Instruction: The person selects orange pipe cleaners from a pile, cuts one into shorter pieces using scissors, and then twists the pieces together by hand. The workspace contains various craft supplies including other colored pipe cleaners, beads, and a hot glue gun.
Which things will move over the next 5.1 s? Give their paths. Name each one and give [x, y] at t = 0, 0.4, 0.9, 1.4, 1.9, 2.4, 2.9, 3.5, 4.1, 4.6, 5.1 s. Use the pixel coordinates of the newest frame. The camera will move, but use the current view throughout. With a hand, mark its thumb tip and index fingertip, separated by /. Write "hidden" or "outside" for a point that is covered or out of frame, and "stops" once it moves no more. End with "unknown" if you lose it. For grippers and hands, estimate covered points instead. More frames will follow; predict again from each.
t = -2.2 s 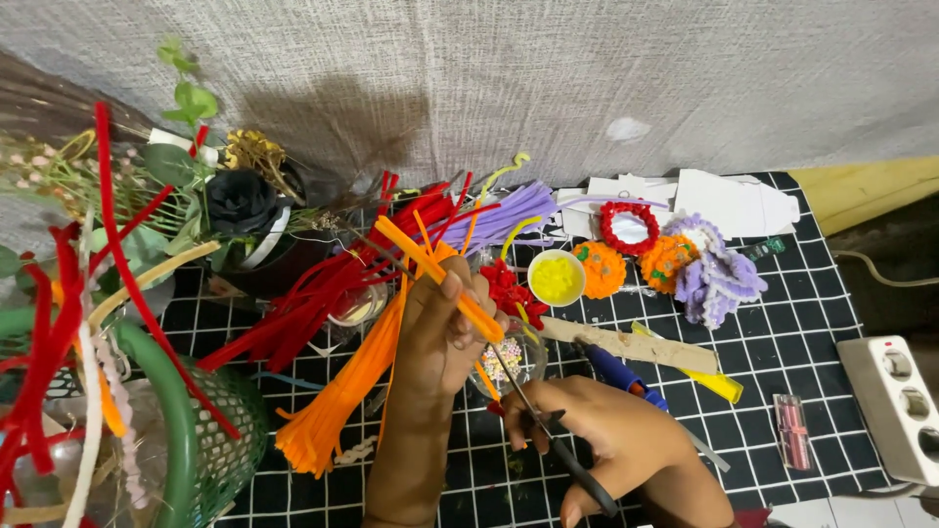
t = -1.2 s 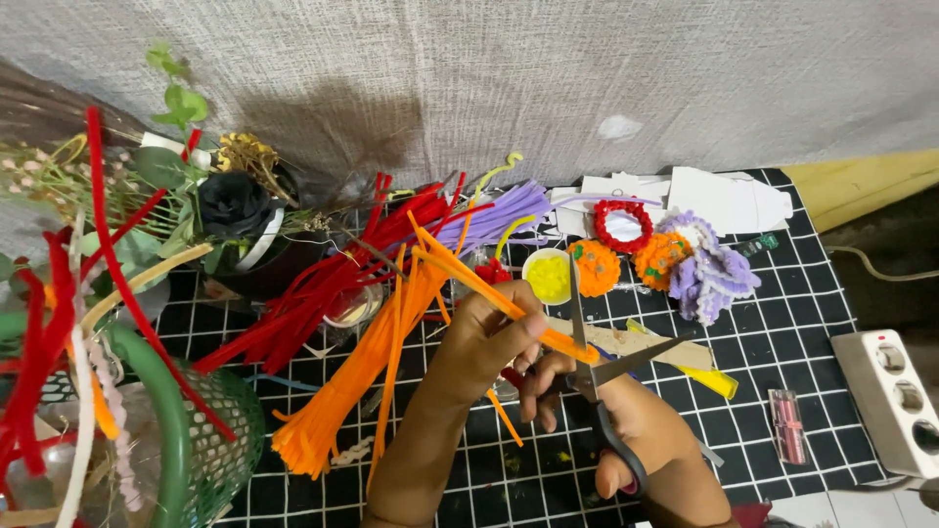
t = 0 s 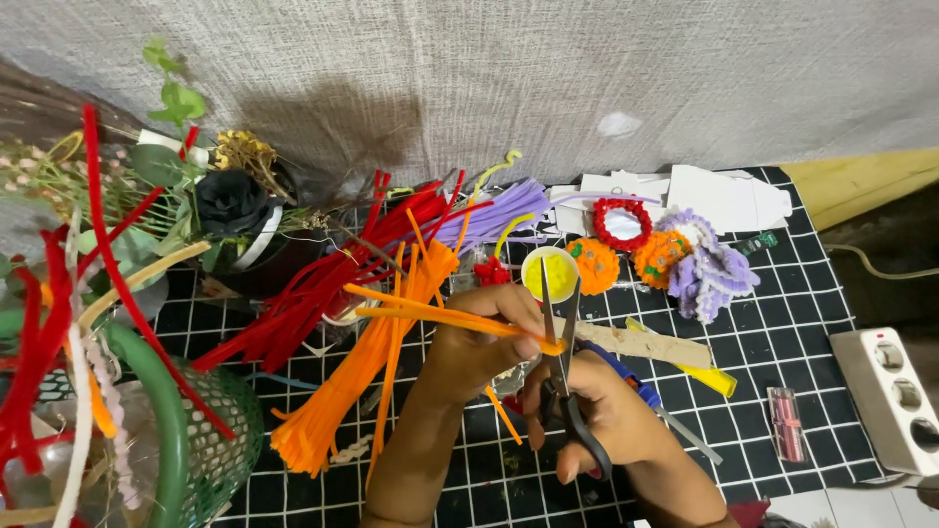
black and pink scissors: [563, 384] [575, 389] [564, 388] [549, 382] [567, 390] [563, 385] [558, 388] [569, 411] [512, 464] [504, 447] [518, 455]
orange pipe cleaner: [455, 318] [481, 302] [480, 299] [463, 303] [475, 304] [474, 304] [470, 304] [431, 289] [397, 290] [417, 290] [433, 346]
left hand: [535, 346]/[536, 338] [552, 348]/[546, 343] [542, 347]/[538, 353] [533, 347]/[520, 345] [546, 350]/[534, 358] [546, 350]/[539, 355] [543, 349]/[535, 355] [506, 310]/[499, 322] [482, 267]/[493, 268] [515, 305]/[500, 304] [534, 338]/[509, 341]
right hand: [563, 478]/[535, 418] [610, 480]/[525, 411] [571, 474]/[525, 417] [548, 470]/[521, 421] [588, 483]/[537, 423] [573, 483]/[539, 418] [549, 477]/[528, 419] [591, 513]/[535, 422] [548, 508]/[538, 452] [513, 512]/[492, 437] [554, 345]/[556, 341]

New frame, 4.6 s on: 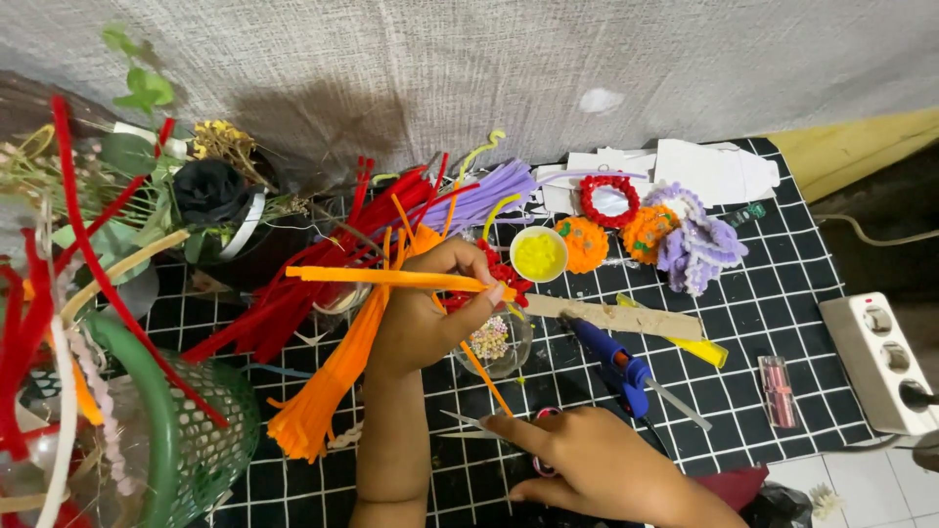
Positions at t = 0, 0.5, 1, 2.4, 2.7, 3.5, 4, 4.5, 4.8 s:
orange pipe cleaner: [399, 279] [416, 333] [428, 323] [420, 275] [432, 293] [375, 272] [376, 274] [394, 273] [438, 283]
orange pipe cleaner piece: hidden hidden hidden [479, 300] [495, 312] [442, 303] [443, 307] [458, 303] [486, 320]
left hand: [498, 289]/[483, 289] [516, 320]/[491, 325] [525, 334]/[500, 330] [473, 278]/[489, 283] [491, 290]/[503, 292] [413, 270]/[429, 268] [415, 275]/[431, 273] [443, 274]/[458, 274] [484, 294]/[498, 298]
right hand: [507, 495]/[484, 422] [536, 327]/[539, 323] [552, 323]/[540, 330] [527, 289]/[527, 296] [544, 283]/[542, 289] [507, 280]/[491, 274] [517, 250]/[498, 235] [538, 266]/[547, 228] [514, 330]/[512, 309]

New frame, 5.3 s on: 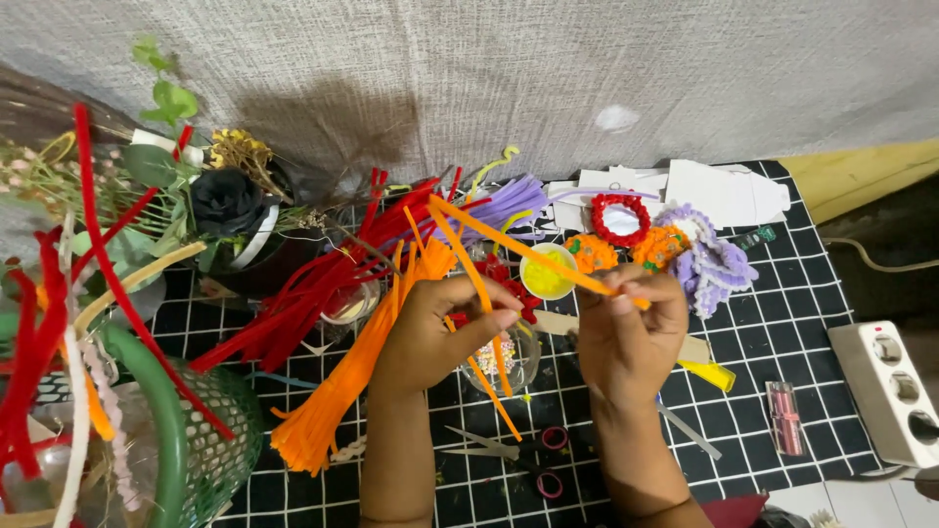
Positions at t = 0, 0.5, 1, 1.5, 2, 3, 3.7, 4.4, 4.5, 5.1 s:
orange pipe cleaner: [537, 257] [593, 240] [555, 306] [532, 310] [538, 365] [538, 384] [496, 293] [507, 294] [508, 294] [526, 299]
orange pipe cleaner piece: [480, 293] [500, 340] [505, 359] stops
left hand: [513, 310]/[519, 306] [510, 346]/[493, 317] [468, 297]/[479, 250] [433, 261]/[430, 251] [534, 322]/[535, 310] [551, 349]/[550, 344] [449, 278]/[459, 282] [475, 289]/[481, 281] [480, 288]/[488, 281] [533, 299]/[520, 284]
right hand: [617, 298]/[628, 297] [674, 283]/[683, 282] [643, 296]/[641, 290] [628, 301]/[619, 295] [567, 327]/[562, 316] [546, 346]/[563, 337] [509, 323]/[535, 292] [525, 309]/[529, 297] [528, 308]/[529, 299] [548, 309]/[550, 300]

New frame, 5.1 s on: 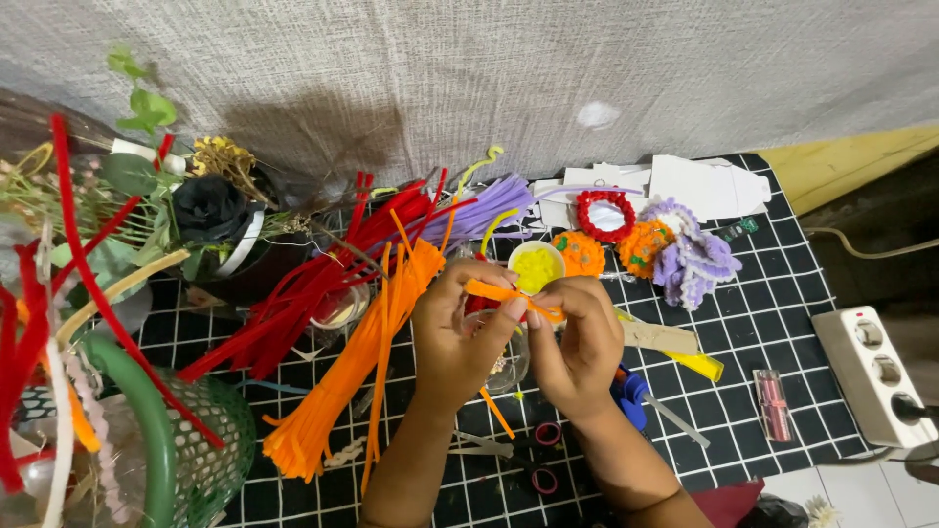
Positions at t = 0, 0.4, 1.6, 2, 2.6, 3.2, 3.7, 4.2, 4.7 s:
orange pipe cleaner: [514, 299] [517, 305] [505, 306] [503, 305] [501, 300] [493, 295] [494, 293] [517, 288] [523, 281]
left hand: [520, 300]/[507, 285] [530, 312]/[531, 294] [517, 313]/[522, 301] [516, 314]/[517, 301] [518, 319]/[520, 316] [511, 308]/[515, 300] [504, 297]/[503, 300] [509, 305]/[523, 287] [526, 305]/[528, 300]
right hand: [535, 309]/[537, 300] [538, 310]/[537, 299] [529, 316]/[520, 310] [529, 307]/[522, 309] [530, 307]/[527, 330] [528, 305]/[519, 301] [516, 305]/[509, 300] [534, 299]/[531, 293] [532, 296]/[535, 294]

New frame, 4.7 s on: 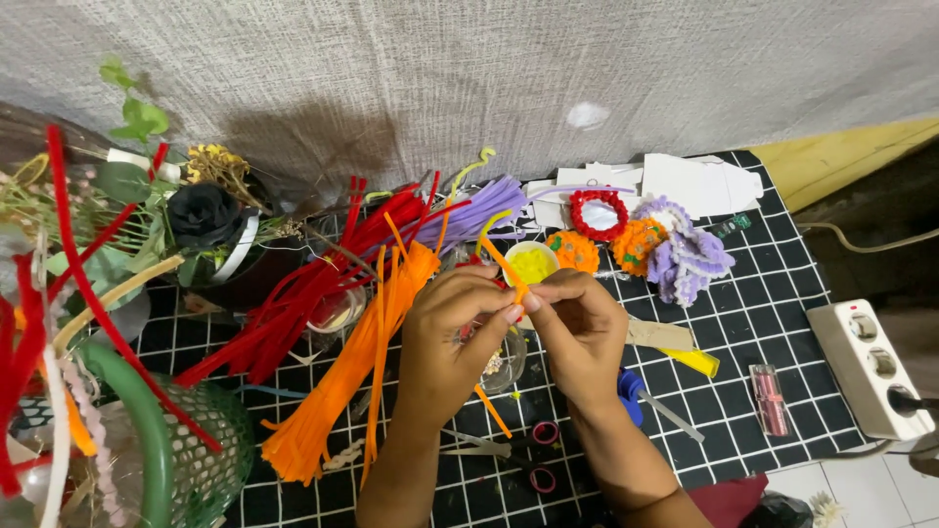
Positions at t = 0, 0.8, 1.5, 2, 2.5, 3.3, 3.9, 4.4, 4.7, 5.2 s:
orange pipe cleaner: [514, 282] [508, 307] [514, 293] [517, 306] [500, 307] [504, 300] [499, 313] [483, 311] stops
left hand: [517, 305]/[519, 300] [496, 314]/[503, 316] [506, 298]/[510, 299] [517, 327]/[515, 320] [506, 321]/[496, 329] [510, 310]/[501, 312] [508, 321]/[507, 308] [498, 311]/[496, 305] [493, 314]/[491, 307] [498, 314]/[499, 307]
right hand: [523, 296]/[527, 294] [524, 298]/[516, 288] [518, 305]/[513, 285] [525, 315]/[527, 305] [519, 318]/[512, 310] [516, 319]/[511, 288] [519, 324]/[519, 307] [509, 317]/[510, 311] [506, 317]/[506, 315] [510, 311]/[499, 315]

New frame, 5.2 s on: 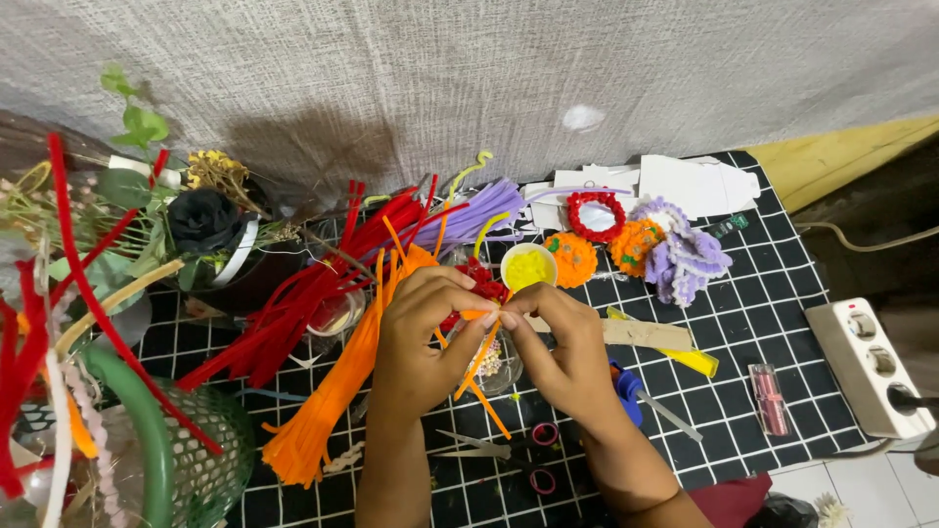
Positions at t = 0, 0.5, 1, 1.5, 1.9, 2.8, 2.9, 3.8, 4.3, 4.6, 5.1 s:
left hand: [495, 314]/[496, 308] [491, 324]/[487, 321] [486, 320]/[482, 317] [485, 317]/[484, 314] [471, 308]/[466, 308] [487, 313]/[484, 308] [491, 320]/[487, 316] [490, 323]/[484, 322] [488, 316]/[484, 311] [478, 319]/[473, 318] [484, 322]/[478, 318]
right hand: [506, 311]/[496, 316] [499, 323]/[489, 330] [495, 325]/[491, 323] [493, 316]/[487, 338] [498, 318]/[493, 313] [504, 305]/[497, 309] [499, 316]/[493, 323] [498, 329]/[493, 318] [500, 312]/[499, 335] [486, 328]/[485, 311] [499, 332]/[494, 317]

